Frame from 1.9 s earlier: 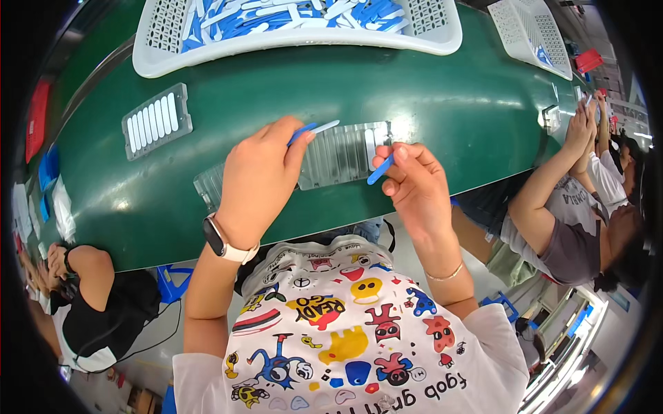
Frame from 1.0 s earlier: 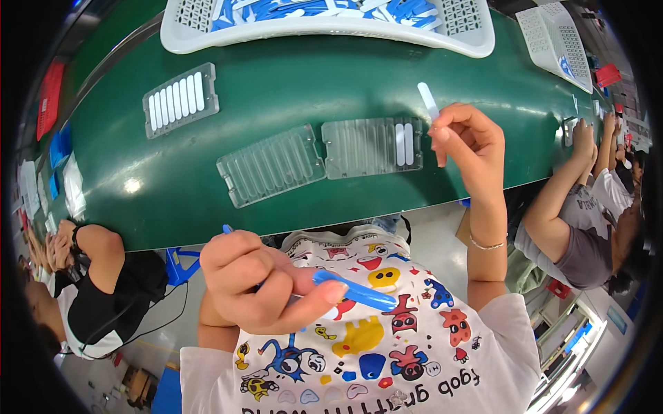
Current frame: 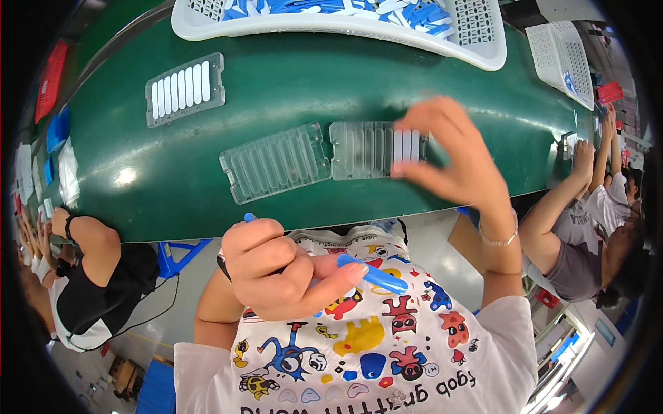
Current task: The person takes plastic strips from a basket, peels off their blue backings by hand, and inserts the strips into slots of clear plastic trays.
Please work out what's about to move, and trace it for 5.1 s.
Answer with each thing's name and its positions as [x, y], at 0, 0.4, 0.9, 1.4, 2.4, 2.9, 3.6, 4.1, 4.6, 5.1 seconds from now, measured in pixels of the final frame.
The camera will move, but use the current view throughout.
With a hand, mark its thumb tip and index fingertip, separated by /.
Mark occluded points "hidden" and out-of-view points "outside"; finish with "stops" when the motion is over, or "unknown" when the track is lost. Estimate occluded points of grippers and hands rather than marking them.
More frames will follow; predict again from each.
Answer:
bunch of blue and white strips: [337, 272] [335, 274] [281, 250] [305, 170] [324, 189] [322, 199] [315, 207] [318, 204] [305, 216] [316, 216]
blue and white plastic strip: [373, 274] [372, 269] [372, 224] [391, 140] stops
blue and white plastic strip: hidden hidden hidden [313, 166] [370, 173] [378, 150] [368, 151] stops
blue and white plastic strip: hidden hidden hidden hidden hidden hidden [352, 199] [343, 198] [371, 139] [366, 150]
left hand: [322, 246]/[351, 269] [330, 240]/[355, 252] [324, 224]/[304, 204] [307, 172]/[332, 174] [341, 181]/[349, 209] [335, 186]/[351, 205] [347, 202]/[357, 206] [327, 194]/[346, 201] [319, 192]/[354, 172] [336, 201]/[351, 160]
right hand: [402, 149]/[407, 121] [385, 269]/[392, 266] [389, 238]/[394, 246] [400, 137]/[399, 109] [394, 163]/[387, 151] [390, 135]/[399, 115] [370, 200]/[366, 189] [369, 202]/[366, 184] [378, 148]/[365, 111] [376, 139]/[377, 120]

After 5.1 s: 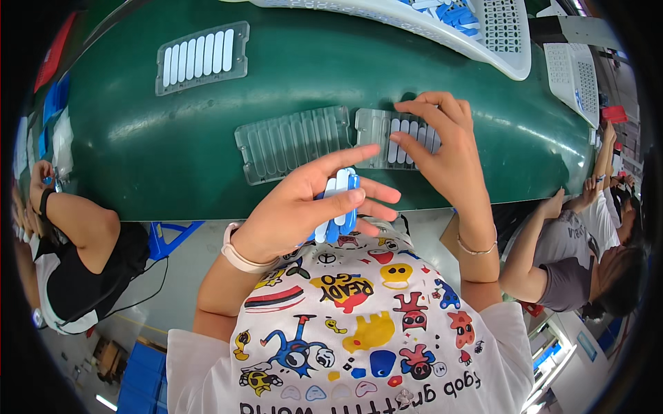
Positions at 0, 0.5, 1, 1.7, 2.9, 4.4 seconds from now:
bunch of blue and white strips: [338, 205] [338, 214] [337, 199] [326, 186] [338, 189] [307, 196]
blue and white plastic strip: hidden [373, 196] [394, 198] [398, 147] [378, 143] [386, 148]
blue and white plastic strip: hidden hidden [379, 177] [364, 164] hidden [376, 147]
left hand: [363, 190]/[375, 150] [373, 198]/[380, 167] [366, 194]/[370, 196] [354, 186]/[347, 189] [362, 178]/[368, 149] [299, 133]/[350, 149]
right hand: [400, 131]/[404, 112] [391, 174]/[385, 172] [414, 174]/[403, 163] [408, 140]/[407, 134] [382, 129]/[386, 114] [420, 138]/[432, 124]

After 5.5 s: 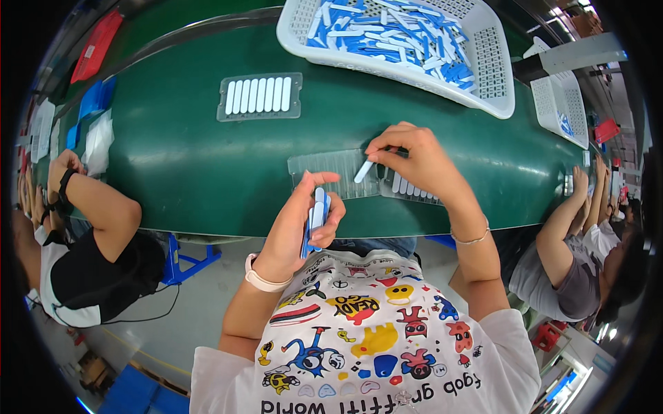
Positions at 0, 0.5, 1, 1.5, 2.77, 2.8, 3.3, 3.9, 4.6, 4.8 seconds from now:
bunch of blue and white strips: [315, 219] [318, 218] [325, 199] [300, 193] [296, 195] [298, 195] [287, 206] [288, 210] [301, 215] [313, 219]
blue and white plastic strip: hidden hidden [354, 199] [348, 188] [345, 170] stops
blue and white plastic strip: hidden hidden hidden hidden [331, 192] [334, 191] [369, 167] [357, 167] [352, 170] [352, 170]
blue and white plastic strip: hidden hidden hidden hidden hidden hidden hidden [294, 184] [316, 190] [336, 188]
left hand: [305, 171]/[342, 180] [292, 165]/[333, 169] [337, 190]/[351, 206] [328, 186]/[318, 202] [322, 183]/[305, 206] [325, 184]/[307, 207] [282, 177]/[311, 178] [281, 177]/[317, 178] [308, 187]/[333, 188] [323, 192]/[342, 204]
right hand: [374, 157]/[372, 152] [367, 155]/[366, 138] [363, 203]/[358, 192] [371, 192]/[367, 172] [345, 211]/[343, 184] [343, 213]/[342, 186] [383, 190]/[385, 194] [346, 228]/[339, 181] [352, 219]/[351, 170] [340, 197]/[344, 186]

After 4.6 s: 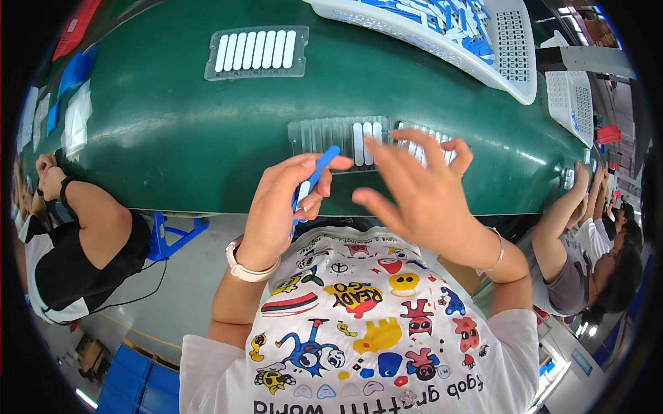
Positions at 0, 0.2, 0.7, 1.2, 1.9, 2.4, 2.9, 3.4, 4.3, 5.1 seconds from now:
bunch of blue and white strips: [305, 191] [318, 196] [299, 192] [301, 190] [289, 177] [302, 170] [272, 171] [273, 179] [287, 171] [280, 191]
blue and white plastic strip: [324, 164] [347, 162] [350, 146] [346, 151] stops
blue and white plastic strip: hidden hidden hidden [334, 179] [340, 175] [347, 183] [334, 142] [338, 141] stops
blue and white plastic strip: hidden hidden hidden [321, 177] [304, 170] [323, 164] [289, 160] [286, 155] [318, 145] [333, 149]
left hand: [315, 159]/[343, 161] [331, 165]/[351, 180] [317, 173]/[326, 136] [332, 186]/[330, 168] [315, 167]/[320, 166] [331, 161]/[329, 169] [300, 156]/[297, 162] [288, 152]/[302, 161] [304, 165]/[312, 134] [278, 155]/[291, 143]
right hand: [362, 198]/[366, 142] [352, 173]/[358, 160] [362, 183]/[359, 173] [351, 188]/[348, 172] [358, 203]/[355, 199] [359, 191]/[356, 172] [349, 179]/[327, 155] [351, 191]/[335, 157] [332, 162]/[333, 143] [340, 181]/[338, 167]

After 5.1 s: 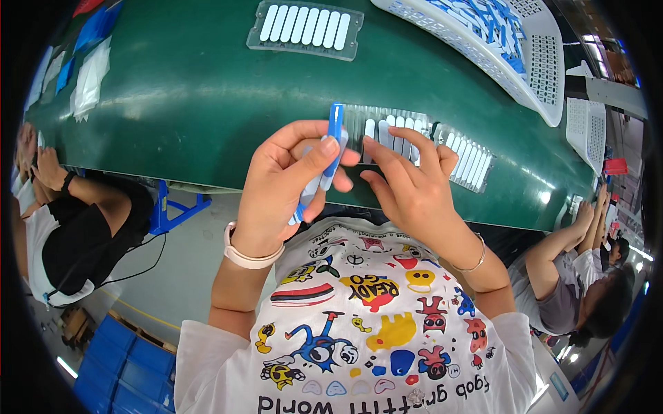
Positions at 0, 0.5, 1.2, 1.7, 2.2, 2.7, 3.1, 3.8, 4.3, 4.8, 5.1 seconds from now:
clear slotted plastic tray: [381, 136] [381, 136] [381, 136] [381, 136] [381, 136] [381, 136] [381, 136] [381, 136] [381, 136] [375, 107] [385, 89]
clear slotted plastic tray: [462, 157] [462, 157] [462, 157] [462, 157] [462, 157] [462, 157] [462, 157] [461, 156] [454, 150] [463, 150] [446, 154]
bunch of blue and white strips: [318, 174] [311, 168] [301, 166] [309, 169] [312, 164] [316, 168] [295, 204] [260, 55] hidden hidden hidden
blue and white plastic strip: [335, 129] [360, 150] [356, 137] [358, 135] [359, 136] [359, 136] [359, 136] [359, 136] [359, 136] hidden hidden
blue and white plastic strip: hidden hidden [313, 136] [319, 139] [325, 128] [349, 145] [348, 138] [349, 136] [349, 136] hidden hidden
left hand: [323, 136]/[335, 126] [347, 161]/[337, 164] [305, 130]/[310, 139] [311, 129]/[316, 141] [314, 139]/[324, 128] [339, 150]/[345, 151] [305, 140]/[321, 134] [291, 53]/[267, 11] [252, 81]/[275, 41] [273, 70]/[279, 15] [280, 67]/[287, 11]
right hand: [373, 172]/[374, 158] [381, 142]/[364, 124] [368, 170]/[364, 148] [372, 162]/[373, 147] [360, 188]/[359, 143] [383, 134]/[373, 122] [360, 125]/[367, 115] [449, 180]/[466, 117] [443, 176]/[457, 118] [391, 145]/[412, 82] [405, 131]/[417, 60]

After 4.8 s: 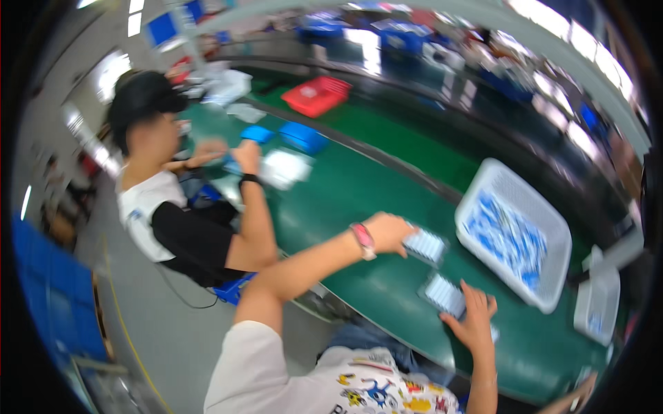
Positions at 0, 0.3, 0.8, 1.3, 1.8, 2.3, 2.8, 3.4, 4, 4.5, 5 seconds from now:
clear slotted plastic tray: [424, 245] [426, 245] [410, 252] [398, 249] [359, 213] [359, 213] [359, 213] [359, 213] [359, 213] [359, 213] [398, 207]
clear slotted plastic tray: [443, 294] [451, 288] [446, 287] [444, 273] [406, 231] stops
clear slotted plastic tray: [483, 327] [473, 336] [466, 320] [456, 299] [441, 270] stops
bunch of blue and white strips: hidden hidden hidden hidden hidden hidden hidden hidden [459, 284] [393, 291] [368, 288]
left hand: [403, 256]/[418, 229] [404, 257]/[421, 227] [388, 261]/[413, 235] [381, 260]/[391, 232] [429, 264]/[423, 258] [468, 277]/[467, 286] [472, 300]/[472, 300] [467, 250]/[452, 269] [469, 259]/[466, 277] [394, 262]/[401, 273] [356, 261]/[371, 283]
right hand: [443, 318]/[466, 286] [453, 316]/[473, 275] [455, 324]/[478, 286] [468, 325]/[481, 291] [405, 299]/[413, 270] [404, 304]/[430, 256] [479, 287]/[488, 271] [461, 289]/[476, 271] [455, 298]/[478, 269] [404, 215]/[404, 202] [401, 223]/[416, 199]

